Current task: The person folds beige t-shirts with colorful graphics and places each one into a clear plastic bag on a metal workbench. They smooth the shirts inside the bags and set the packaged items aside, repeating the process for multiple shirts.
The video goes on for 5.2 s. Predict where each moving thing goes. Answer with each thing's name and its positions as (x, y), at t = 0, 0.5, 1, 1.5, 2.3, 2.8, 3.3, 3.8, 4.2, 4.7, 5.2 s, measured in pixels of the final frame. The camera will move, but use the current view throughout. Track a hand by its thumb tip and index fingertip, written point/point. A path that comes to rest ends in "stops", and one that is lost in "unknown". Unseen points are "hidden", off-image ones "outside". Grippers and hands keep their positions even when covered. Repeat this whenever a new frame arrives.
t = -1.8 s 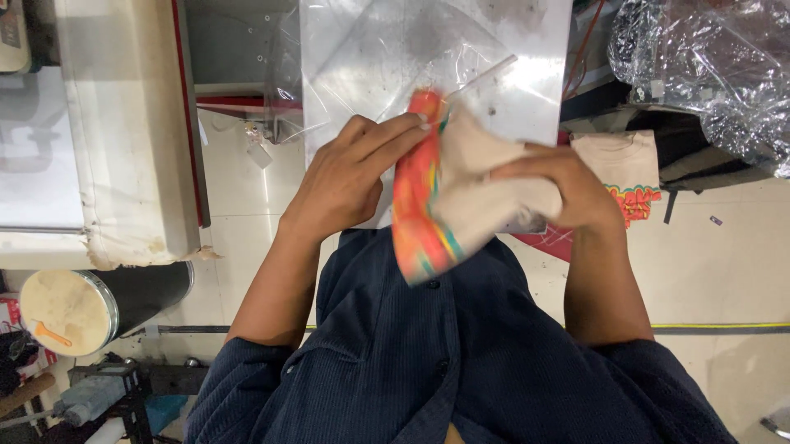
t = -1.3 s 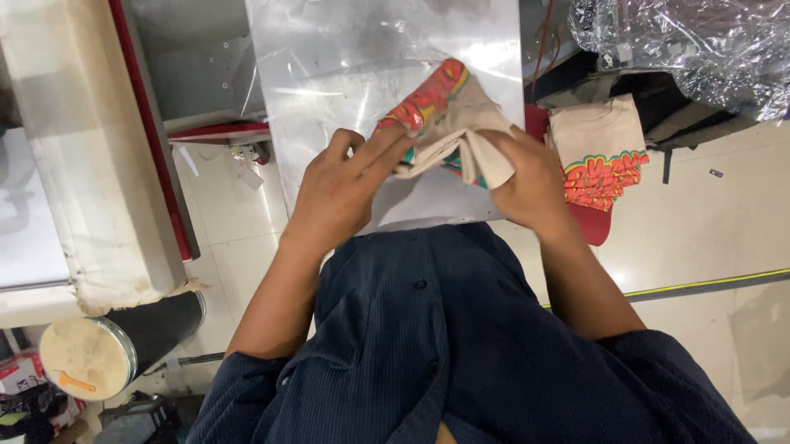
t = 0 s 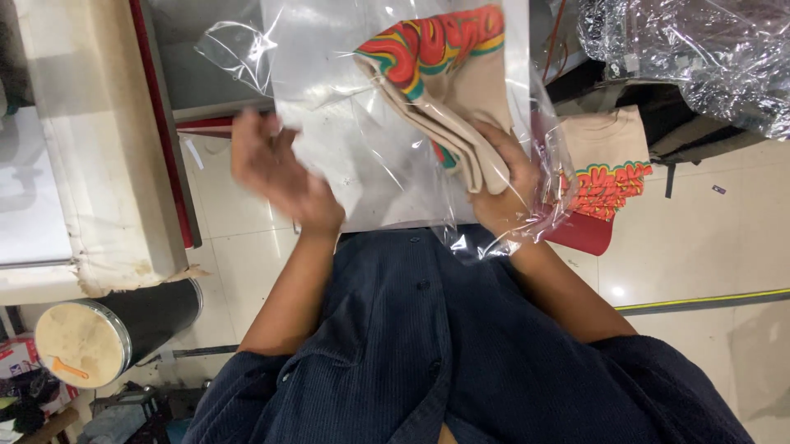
beige printed t-shirt: (447, 86) (391, 102) (387, 121) (434, 61) (425, 55) (432, 53) (423, 37) (424, 50) stops
clear plastic bag: (420, 111) (424, 136) (442, 141) (433, 89) (429, 101) (433, 114) (424, 105) (418, 111) (428, 118) (429, 114) (424, 106)
left hand: (325, 170)/(269, 131) (381, 115)/(389, 99) (381, 87)/(412, 77) (378, 136)/(339, 107) (366, 162)/(355, 144) (395, 63)/(375, 21) (422, 39)/outside (376, 122)/(349, 89) (353, 171)/(343, 169) (363, 167)/(364, 176) (355, 172)/(360, 164)
right hand: (469, 170)/(473, 122) (437, 165)/(433, 131) (419, 169)/(414, 136) (453, 101)/(440, 110) (446, 164)/(437, 142) (468, 61)/(481, 26) (428, 38)/outside (427, 102)/(440, 50) (387, 194)/(382, 171) (380, 194)/(380, 180) (362, 187)/(361, 177)

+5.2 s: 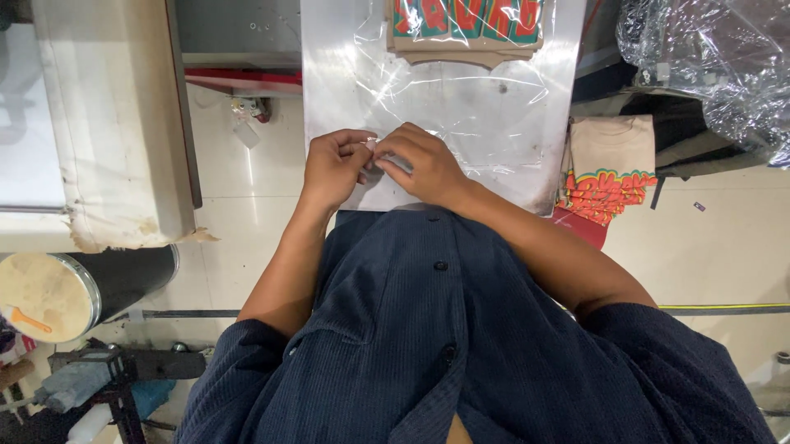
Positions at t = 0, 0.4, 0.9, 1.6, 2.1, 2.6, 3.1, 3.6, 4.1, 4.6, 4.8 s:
beige printed t-shirt: (467, 27) (467, 27) (467, 27) (467, 27) (467, 27) (467, 27) (467, 27) (467, 27) (462, 9) stops
clear plastic bag: (454, 86) (455, 85) (456, 84) (453, 98) (451, 90) (457, 64) (458, 30) (458, 25) (459, 21) stops
thin clear adhesive backing strip: hidden hidden (384, 168) (705, 197) hidden hidden hidden hidden hidden hidden hidden
left hand: (370, 147)/(376, 140) (371, 145)/(378, 142) (360, 149)/(364, 146) (345, 164)/(345, 145) (361, 165)/(367, 151) (351, 146)/(350, 146) (353, 14)/(349, 17) (362, 0)/outside (412, 0)/outside outside outside
right hand: (379, 164)/(380, 154) (379, 161)/(378, 147) (394, 180)/(385, 165) (758, 210)/outside (535, 160)/(523, 153) (561, 136)/(555, 132) (561, 16)/(557, 24) outside (513, 1)/outside outside outside

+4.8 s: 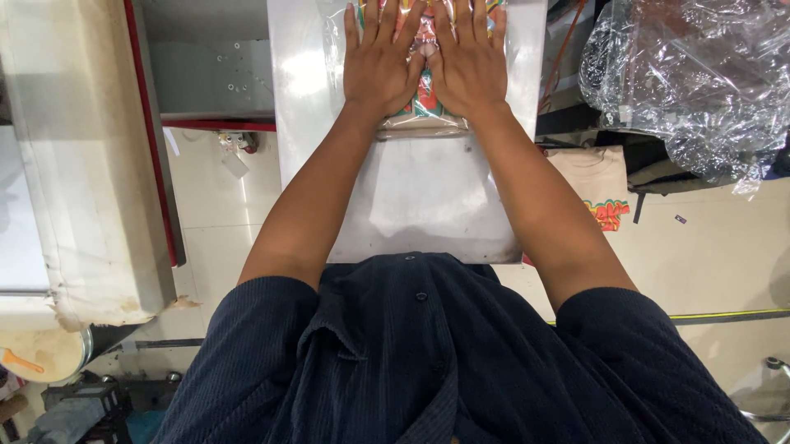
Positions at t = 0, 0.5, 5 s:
left hand: (425, 49)/outside (391, 23)/outside unknown
right hand: (429, 47)/outside (455, 27)/outside unknown

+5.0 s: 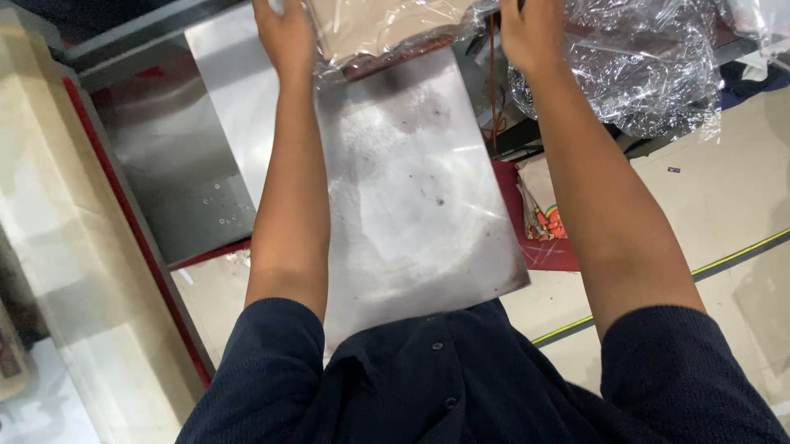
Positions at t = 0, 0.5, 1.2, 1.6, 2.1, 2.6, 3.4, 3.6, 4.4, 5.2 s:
beige printed t-shirt: (538, 200) (538, 200) (538, 200) (538, 200) (538, 200) (538, 200) (552, 182) (561, 180) (563, 180) (606, 192)
clear plastic bag: hidden hidden (593, 86) (586, 97) (577, 112) (604, 132) (564, 205) (566, 199) (558, 191) (554, 193)

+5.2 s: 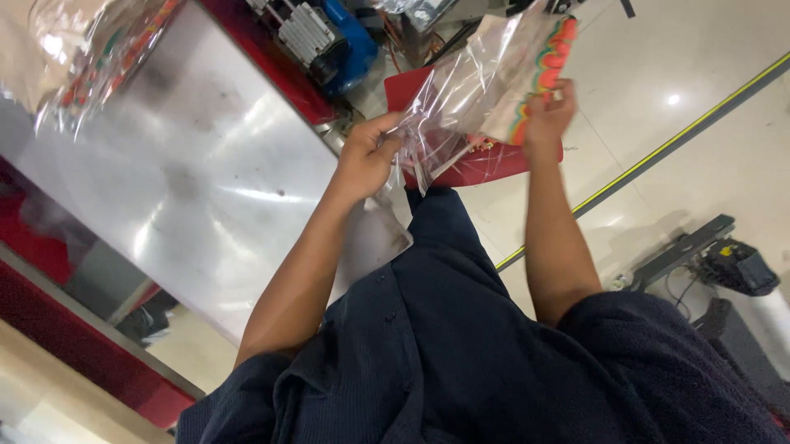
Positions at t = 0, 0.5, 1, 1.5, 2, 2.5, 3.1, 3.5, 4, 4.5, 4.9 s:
beige printed t-shirt: (518, 80) (412, 164) (259, 201) (215, 247) (157, 333) (157, 333) (157, 333) (157, 333) (207, 304) (247, 261) (239, 304)
clear plastic bag: (457, 105) (290, 182) (257, 211) (254, 196) (246, 201) (221, 228) (211, 251) (274, 167) (281, 179) (288, 175) (283, 190)
left hand: (402, 138)/(419, 120) (221, 231)/(210, 201) (268, 259)/(245, 226) (280, 256)/(235, 256) (287, 235)/(283, 246) (267, 252)/(261, 266) (246, 274)/(263, 268) (292, 224)/(289, 214) (281, 216)/(300, 194) (339, 234)/(325, 206) (364, 233)/(341, 191)
right hand: (529, 90)/(548, 73) (544, 97)/(521, 14) (283, 93)/(270, 64) (322, 203)/(289, 177) (292, 257)/(278, 233) (275, 259)/(261, 251) (179, 308)/(151, 328) (330, 165)/(325, 141) (380, 169)/(359, 110) (378, 121)/(388, 78) (395, 152)/(394, 97)

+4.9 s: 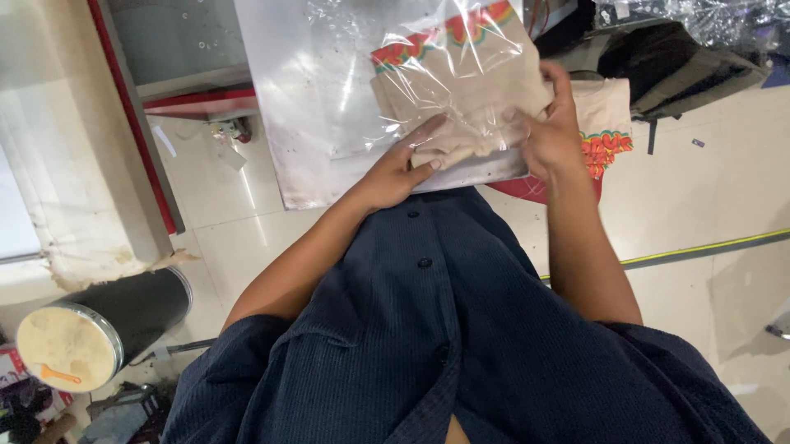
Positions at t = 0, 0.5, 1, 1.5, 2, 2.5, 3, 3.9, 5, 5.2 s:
beige printed t-shirt: (459, 84) (468, 81) (523, 78) (576, 183) (525, 91) (490, 47) (448, 24) (413, 32) (409, 17) (409, 17)
clear plastic bag: (395, 80) (382, 87) (381, 53) outside (447, 41) (461, 40) (437, 50) (443, 90) (425, 76) (424, 81)
left hand: (439, 166)/(444, 116) (455, 192)/(469, 137) (366, 131)/(374, 122) (374, 82)/(407, 26) (424, 139)/(460, 98) (453, 164)/(497, 131) (437, 163)/(477, 134) (534, 70)/(546, 51) (351, 115)/(354, 116) (354, 125)/(356, 127)
right hand: (516, 109)/(542, 64) (482, 111)/(481, 90) (532, 115)/(532, 99) (624, 201)/(604, 171) (532, 140)/(527, 116) (494, 105)/(487, 86) (474, 64)/(438, 60) (448, 126)/(444, 99) (424, 80)/(414, 64) (445, 159)/(423, 155)

